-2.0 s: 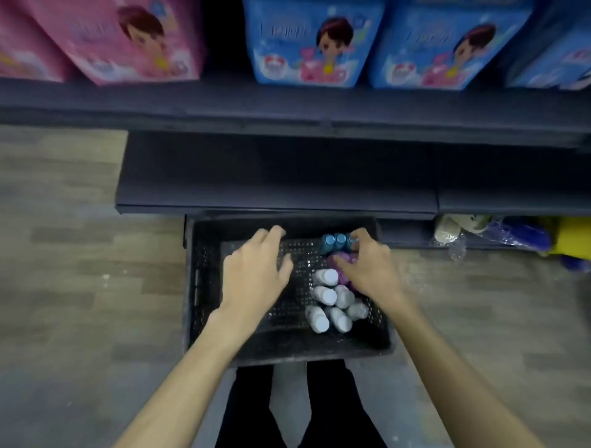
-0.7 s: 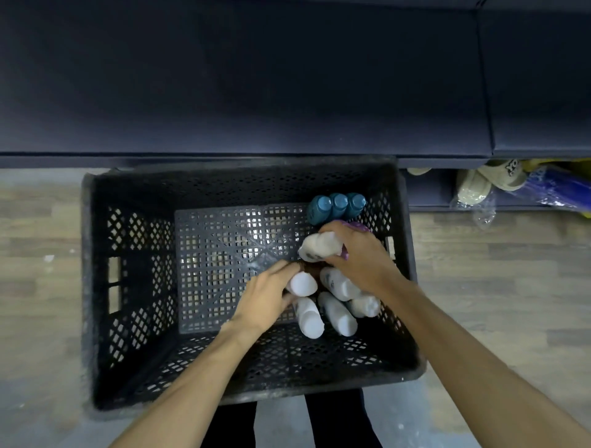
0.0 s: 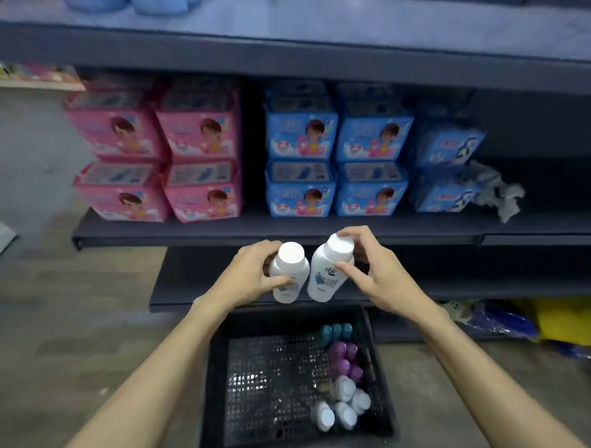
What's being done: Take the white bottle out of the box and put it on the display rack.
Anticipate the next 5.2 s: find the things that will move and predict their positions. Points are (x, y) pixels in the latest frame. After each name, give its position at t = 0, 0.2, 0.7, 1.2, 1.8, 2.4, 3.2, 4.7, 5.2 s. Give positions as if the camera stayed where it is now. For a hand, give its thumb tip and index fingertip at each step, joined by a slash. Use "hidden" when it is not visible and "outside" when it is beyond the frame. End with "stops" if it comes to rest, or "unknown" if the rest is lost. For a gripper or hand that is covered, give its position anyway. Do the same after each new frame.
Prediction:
white bottle: (289, 272) (293, 212) outside outside outside outside outside hidden hidden
white bottle: (330, 268) (343, 210) outside outside outside outside outside outside outside
left hand: (295, 283)/(291, 258) (303, 217)/(300, 183) outside outside outside outside outside outside (238, 64)/(216, 24)
right hand: (336, 265)/(338, 239) (356, 198)/(356, 163) outside outside outside outside outside outside (284, 40)/(323, 6)

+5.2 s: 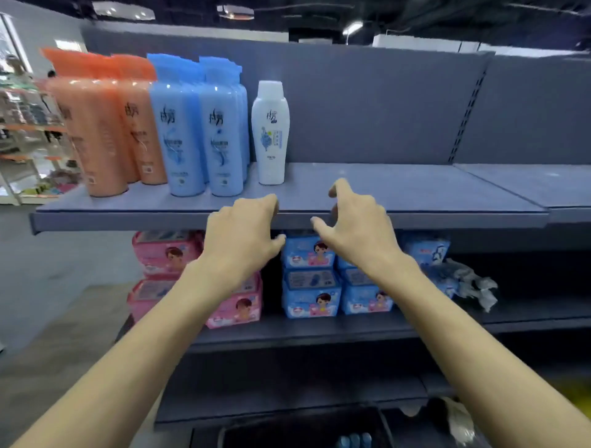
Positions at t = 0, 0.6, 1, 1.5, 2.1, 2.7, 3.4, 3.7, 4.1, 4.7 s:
white bottle: hidden outside outside outside outside (308, 363) (319, 158) (305, 148) (300, 141) (306, 143)
white bottle: hidden outside outside outside outside (343, 356) (369, 146) (356, 148) (345, 146) (347, 145)
left hand: (287, 231)/(273, 210) (330, 437)/(320, 417) outside outside outside (320, 361)/(308, 338) (343, 122)/(319, 74) (325, 120)/(310, 77) (313, 114)/(303, 78) (317, 132)/(293, 78)
right hand: (313, 217)/(333, 199) (373, 443)/(381, 431) outside outside outside (343, 347)/(339, 320) (377, 85)/(382, 58) (356, 99)/(362, 76) (345, 101)/(348, 83) (345, 132)/(366, 75)

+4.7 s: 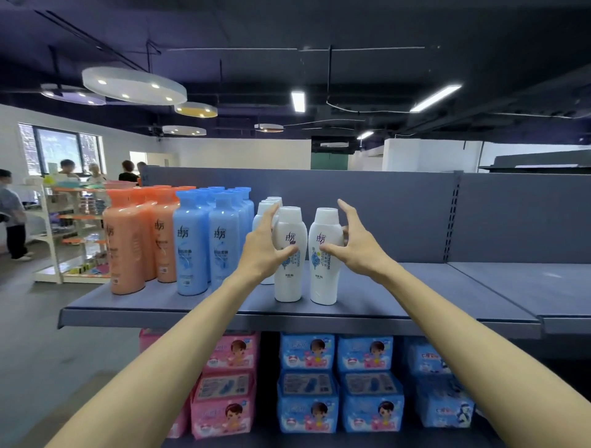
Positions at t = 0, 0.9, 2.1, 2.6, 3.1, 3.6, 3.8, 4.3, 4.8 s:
white bottle: (289, 255) (291, 247) (307, 235) (301, 226) (301, 225) (297, 227) (297, 227) hidden hidden
white bottle: (325, 256) (326, 254) (349, 245) (349, 242) (348, 242) (318, 234) (308, 233) (298, 230) (298, 231)
left hand: (298, 246)/(280, 206) (305, 280)/(277, 266) (316, 265)/(298, 254) (309, 253)/(291, 243) (304, 258)/(291, 245) (297, 270)/(294, 261) (291, 273)/(287, 264) (282, 267)/(277, 258) (269, 273)/(266, 260)
right hand: (322, 246)/(338, 203) (313, 275)/(347, 226) (337, 262)/(367, 218) (339, 260)/(365, 217) (338, 258)/(364, 216) (310, 249)/(333, 212) (300, 248)/(322, 211) (292, 245)/(313, 211) (294, 254)/(320, 215)

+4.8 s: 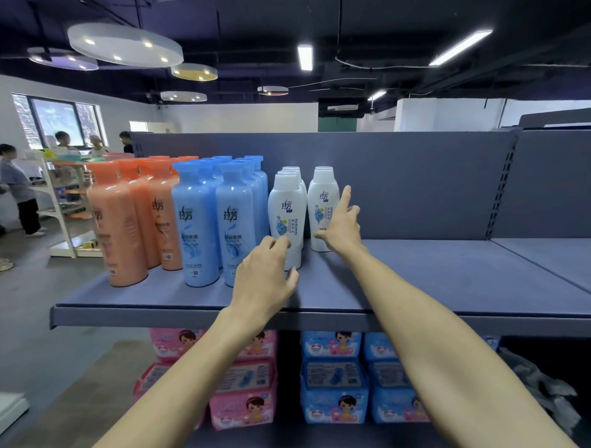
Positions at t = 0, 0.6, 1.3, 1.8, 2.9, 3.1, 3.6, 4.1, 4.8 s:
white bottle: (322, 208) (332, 176) stops
white bottle: hidden hidden outside outside outside outside outside outside (346, 258)
white bottle: hidden hidden outside outside outside outside outside outside (406, 266)
left hand: (293, 261)/(288, 245) (301, 328)/(290, 297) outside outside outside outside outside outside/(354, 422) (361, 227)/(336, 202)
right hand: (317, 234)/(347, 187) (327, 345)/(344, 283) outside outside outside outside outside (429, 441)/(403, 408) (406, 215)/(402, 192)

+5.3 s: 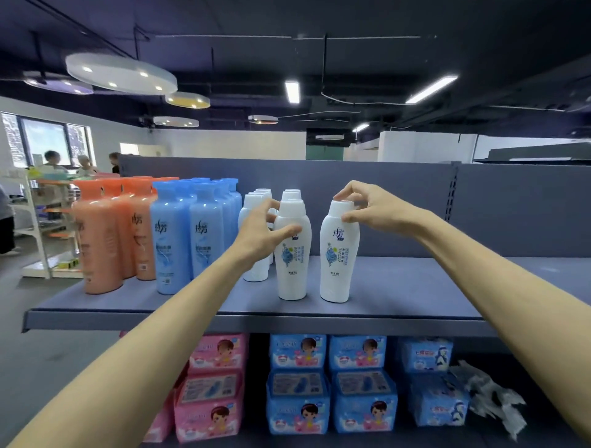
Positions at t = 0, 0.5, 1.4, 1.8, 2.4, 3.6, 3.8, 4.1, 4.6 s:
white bottle: (292, 249) (293, 250) (296, 237) (295, 231) (290, 227) (284, 196) stops
white bottle: (339, 251) (337, 251) (335, 247) (336, 248) (333, 246) (291, 236) (290, 236) stops
left hand: (301, 227)/(287, 214) (306, 257)/(280, 239) (305, 269)/(283, 252) (302, 261)/(283, 247) (296, 261)/(276, 244) (266, 256)/(261, 244) (265, 255)/(261, 245) (266, 257)/(261, 248) (263, 267)/(256, 251)
right hand: (343, 217)/(336, 203) (340, 235)/(345, 197) (323, 271)/(358, 213) (323, 273)/(357, 216) (323, 272)/(355, 217) (284, 260)/(309, 208) (282, 260)/(306, 209) (280, 259)/(304, 209) (279, 256)/(300, 212)

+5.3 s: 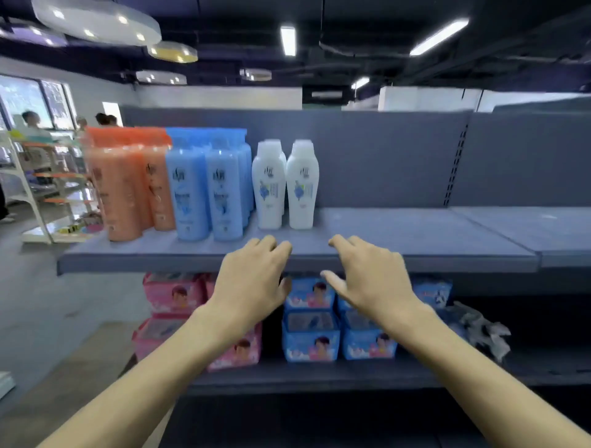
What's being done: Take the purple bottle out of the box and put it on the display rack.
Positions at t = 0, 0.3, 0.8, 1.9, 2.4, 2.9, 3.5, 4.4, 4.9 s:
purple bottle: hidden outside outside outside outside outside (351, 305) (353, 203) (351, 204)
purple bottle: hidden outside outside outside outside outside (384, 305) (382, 205) (379, 205)
left hand: (292, 271)/(285, 249) (315, 337)/(308, 315) outside outside outside outside (359, 292)/(352, 259) (360, 185)/(356, 161) (354, 203)/(337, 161)
right hand: (320, 266)/(332, 241) (341, 325)/(353, 302) outside outside outside outside (389, 291)/(391, 268) (383, 177)/(381, 163) (387, 203)/(388, 158)

